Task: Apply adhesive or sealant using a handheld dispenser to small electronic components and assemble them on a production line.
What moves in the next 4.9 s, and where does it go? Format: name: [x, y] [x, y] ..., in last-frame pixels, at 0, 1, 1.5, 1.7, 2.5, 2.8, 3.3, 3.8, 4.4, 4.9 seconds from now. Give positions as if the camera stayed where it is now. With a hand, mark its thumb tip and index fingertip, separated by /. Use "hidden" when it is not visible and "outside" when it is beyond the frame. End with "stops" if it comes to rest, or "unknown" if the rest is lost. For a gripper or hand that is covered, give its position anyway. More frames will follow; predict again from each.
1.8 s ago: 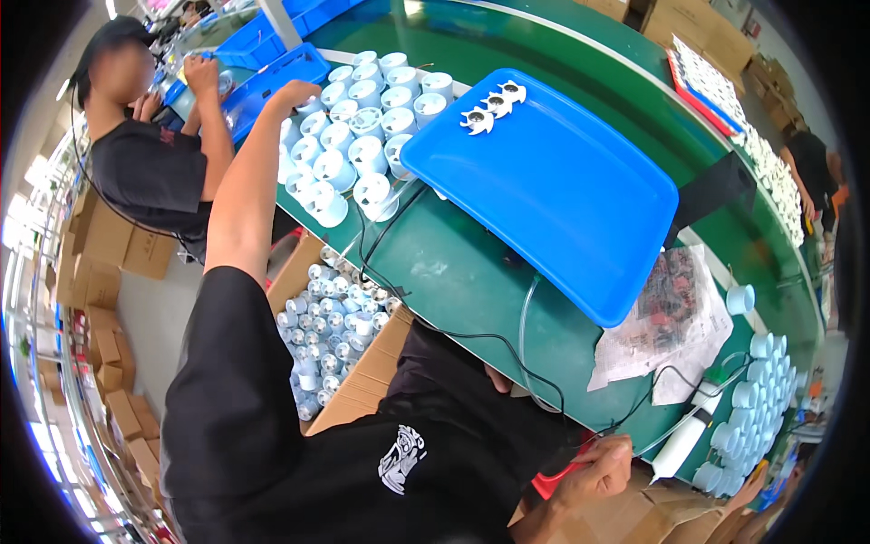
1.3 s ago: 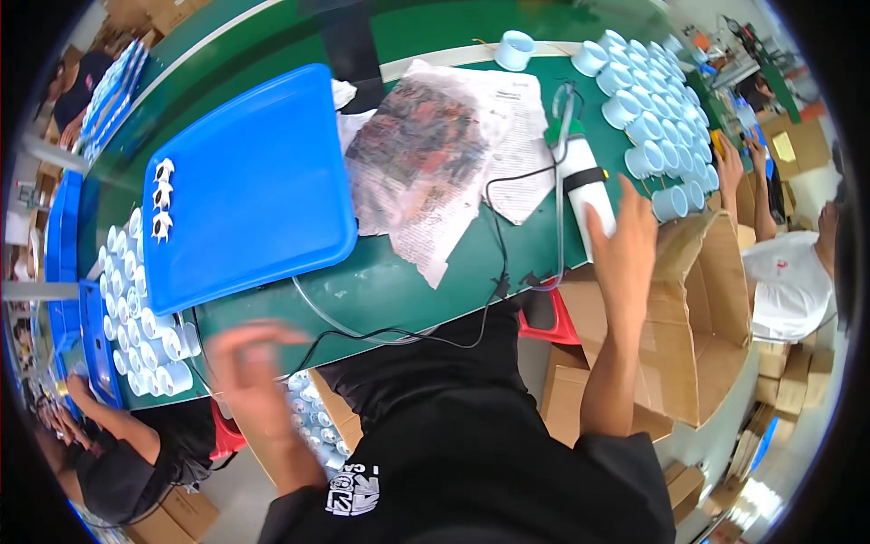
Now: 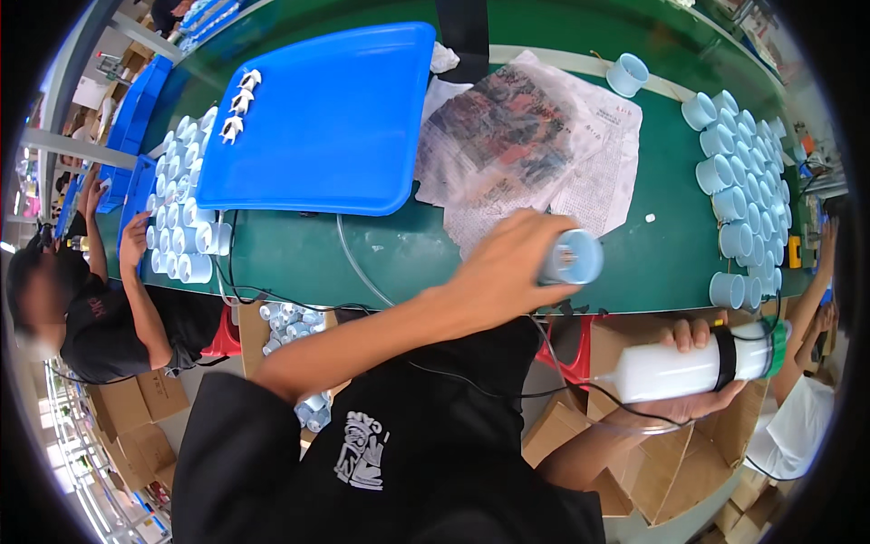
white glue dispenser with green cap: [696, 364] [588, 255] [567, 280] [554, 281] [686, 335] [693, 334] [713, 383] [693, 353] [543, 277] [551, 275]
light blue motor housing: [572, 258] [515, 270] [515, 270] [518, 268] [301, 260] [282, 246] stops
light blue motor housing: [735, 241] [735, 241] [735, 241] [735, 241] [735, 241] [735, 241] [710, 217] [605, 262] [508, 280] [513, 279]
left hand: [564, 290]/[571, 228] [508, 297]/[511, 241] [507, 297]/[512, 240] [511, 295]/[513, 241] [326, 272]/[292, 241] [281, 264]/[226, 244] [696, 243]/[702, 199] [594, 294]/[604, 237] [498, 306]/[497, 248] [498, 306]/[497, 249]
right hand: [741, 385]/[723, 307] [700, 304]/[647, 198] [664, 373]/[672, 207] [646, 389]/[672, 206] [742, 385]/[743, 301] [748, 389]/[754, 283] [755, 416]/[745, 336] [751, 368]/[727, 298] [679, 337]/[607, 231] [695, 337]/[608, 233]

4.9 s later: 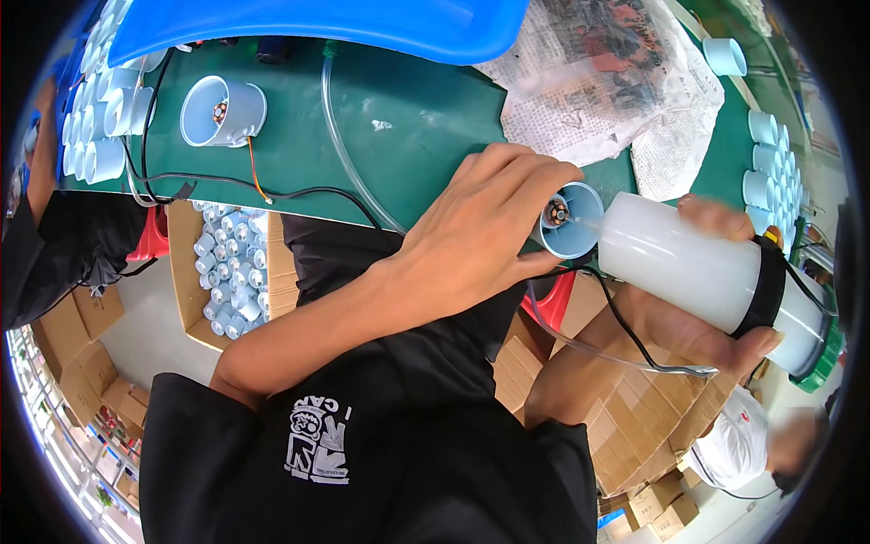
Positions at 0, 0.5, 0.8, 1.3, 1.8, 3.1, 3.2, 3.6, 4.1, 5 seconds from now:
white glue dispenser with green cap: [714, 279] [712, 281] [701, 291] [730, 318] [746, 303] [704, 460] [710, 452] [734, 381] [726, 330] [718, 328]
light blue motor housing: [567, 219] [569, 218] [570, 218] [572, 218] [110, 159] [162, 115] stops
light blue motor housing: [759, 189] [759, 189] [759, 189] hidden hidden [755, 182] [755, 172] [621, 229] [603, 248] [607, 249]
right hand: [765, 380]/[742, 237] [765, 376]/[745, 240] [752, 400]/[733, 246] [758, 405]/[766, 280] [770, 369]/[777, 285] [707, 504]/[746, 431] [709, 500]/[748, 426] [748, 439]/[764, 362] [739, 433]/[764, 311] [732, 427]/[741, 302]

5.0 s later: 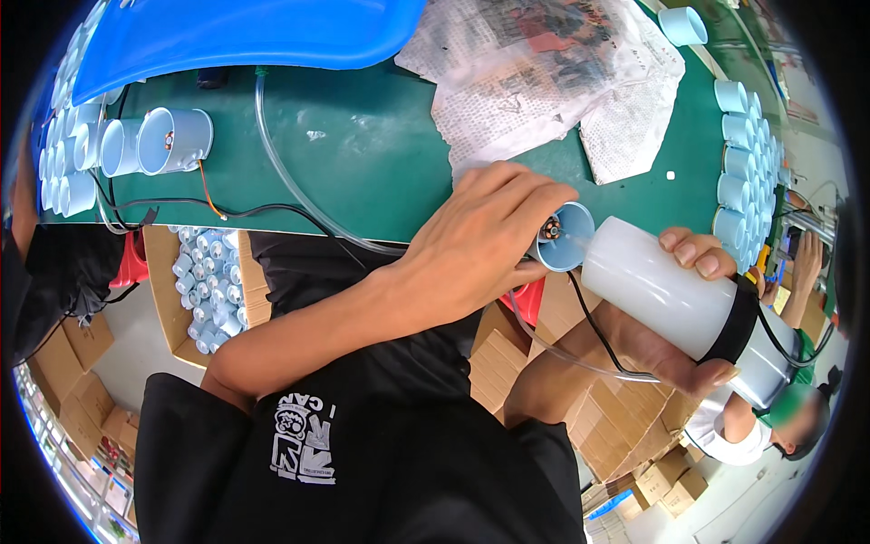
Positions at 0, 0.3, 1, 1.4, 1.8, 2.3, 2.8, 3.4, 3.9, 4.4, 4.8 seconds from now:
white glue dispenser with green cap: [691, 306] [690, 300] [708, 331] [706, 331] [687, 316] [695, 353] [696, 335] [712, 328] [700, 298] [705, 304] [727, 391]
light blue motor housing: [561, 234] [562, 234] [563, 233] [589, 131] [569, 92] stops
light blue motor housing: hidden hidden hidden [731, 161] [731, 161] [727, 156] [747, 158] [563, 231] [572, 235] [576, 234] [706, 185]
right hand: [717, 410]/[714, 276] [723, 402]/[720, 274] [727, 426]/[741, 317] [742, 368]/[742, 293] [729, 331]/[716, 274] [730, 371]/[735, 308] [729, 369]/[730, 290] [750, 413]/[761, 289] [748, 401]/[746, 261] [745, 417]/[758, 271] [734, 463]/[779, 370]

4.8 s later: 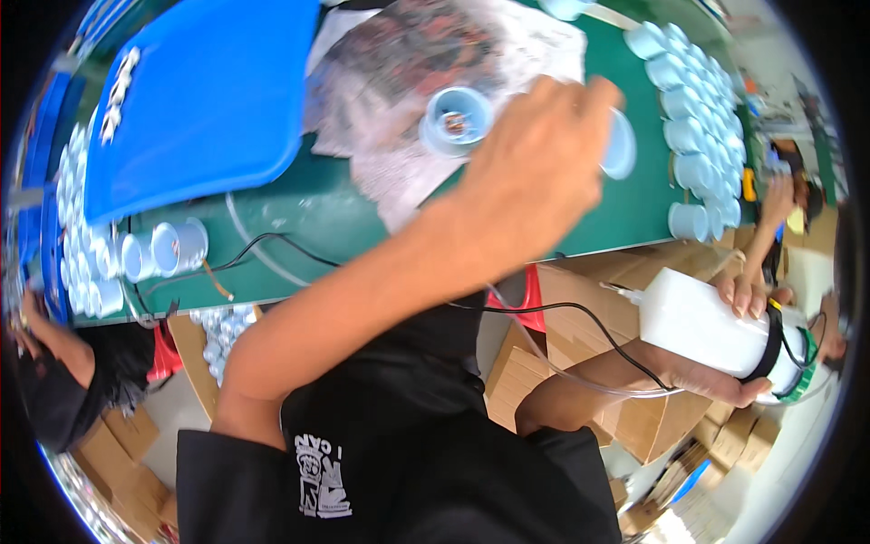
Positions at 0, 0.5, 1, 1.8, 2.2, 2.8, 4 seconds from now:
white glue dispenser with green cap: [725, 335] [717, 390] [713, 358] [654, 255] [654, 253] [703, 303] [699, 379]
light blue motor housing: [610, 143] [534, 98] stops
light blue motor housing: [688, 222] [688, 222] [641, 221] [515, 234] [519, 233] [525, 243] [539, 44]
left hand: [579, 172]/[599, 115] [667, 213]/[681, 166] [632, 245]/[641, 198] [503, 269]/[510, 199] [505, 268]/[512, 200] [521, 267]/[525, 191] [670, 151]/[680, 132]
right hand: [756, 407]/[780, 290] [736, 455]/[771, 352] [744, 414]/[756, 329] [730, 336]/[675, 209] [730, 342]/[675, 209] [749, 375]/[738, 275] [723, 432]/[737, 343]

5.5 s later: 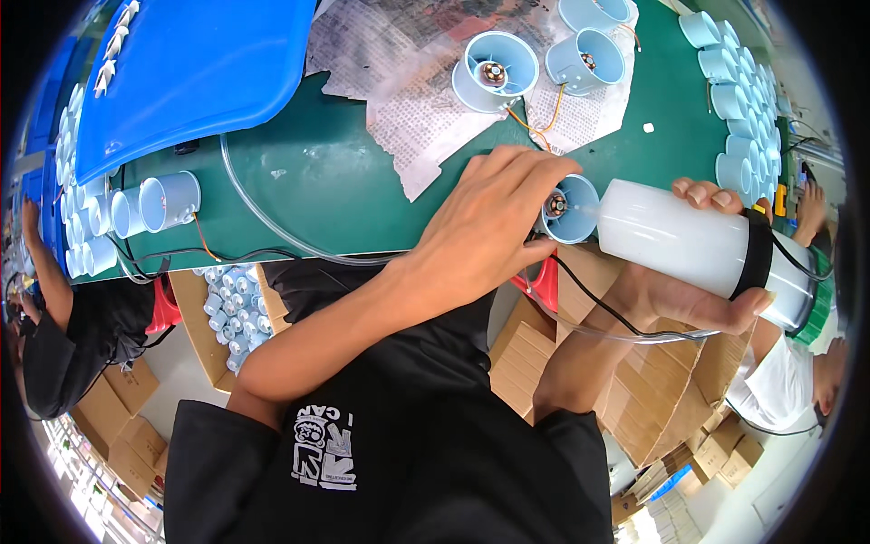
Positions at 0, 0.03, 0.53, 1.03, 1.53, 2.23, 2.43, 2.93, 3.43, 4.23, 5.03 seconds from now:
white glue dispenser with green cap: [707, 252] [707, 251] [708, 258] [705, 263] [723, 320] [713, 371] [703, 386] [707, 369] [712, 349] [697, 261] [722, 307]
light blue motor housing: [568, 208] [569, 208] [567, 208] [556, 204] [323, 179] [306, 150] stops
light blue motor housing: hidden hidden hidden hidden hidden [735, 135] [735, 137] [729, 131] [686, 181] [545, 219] [550, 222]
left hand: [546, 238]/[575, 173] [546, 238]/[575, 173] [547, 237]/[573, 173] [544, 232]/[565, 169] [354, 205]/[308, 138] [701, 162]/[711, 126] [722, 152]/[732, 109] [713, 153]/[728, 127] [655, 205]/[690, 143] [533, 250]/[552, 179] [538, 250]/[561, 179]
right hand: [763, 332]/[729, 205] [762, 332]/[730, 205] [756, 359]/[738, 220] [751, 372]/[739, 224] [751, 398]/[773, 292] [726, 432]/[759, 344] [714, 437]/[739, 355] [724, 418]/[741, 336] [736, 408]/[757, 319] [757, 354]/[750, 202] [756, 398]/[784, 264]

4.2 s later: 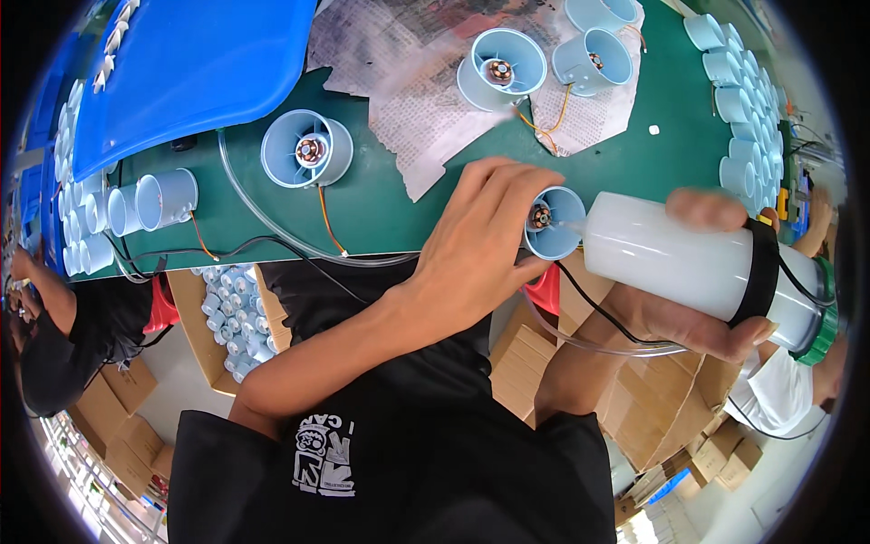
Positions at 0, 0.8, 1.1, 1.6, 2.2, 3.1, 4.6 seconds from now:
white glue dispenser with green cap: [704, 265] [726, 311] [728, 354] [706, 392] [718, 367] [699, 263] [721, 241]
light blue motor housing: [551, 222] [556, 224] [635, 162] [599, 131] stops
light blue motor housing: [737, 177] [737, 177] [737, 177] [739, 176] [617, 260] [541, 226] [266, 258]
left hand: [537, 253]/[558, 181] [542, 253]/[567, 181] [607, 185]/[650, 132] [726, 211]/[731, 157] [596, 280]/[624, 224] [536, 260]/[542, 187] [339, 291]/[232, 180]
right hand: [763, 359]/[757, 206] [760, 404]/[789, 269] [749, 429]/[783, 329] [722, 464]/[768, 377] [742, 437]/[777, 345] [754, 356]/[747, 202] [768, 242]/[729, 195]

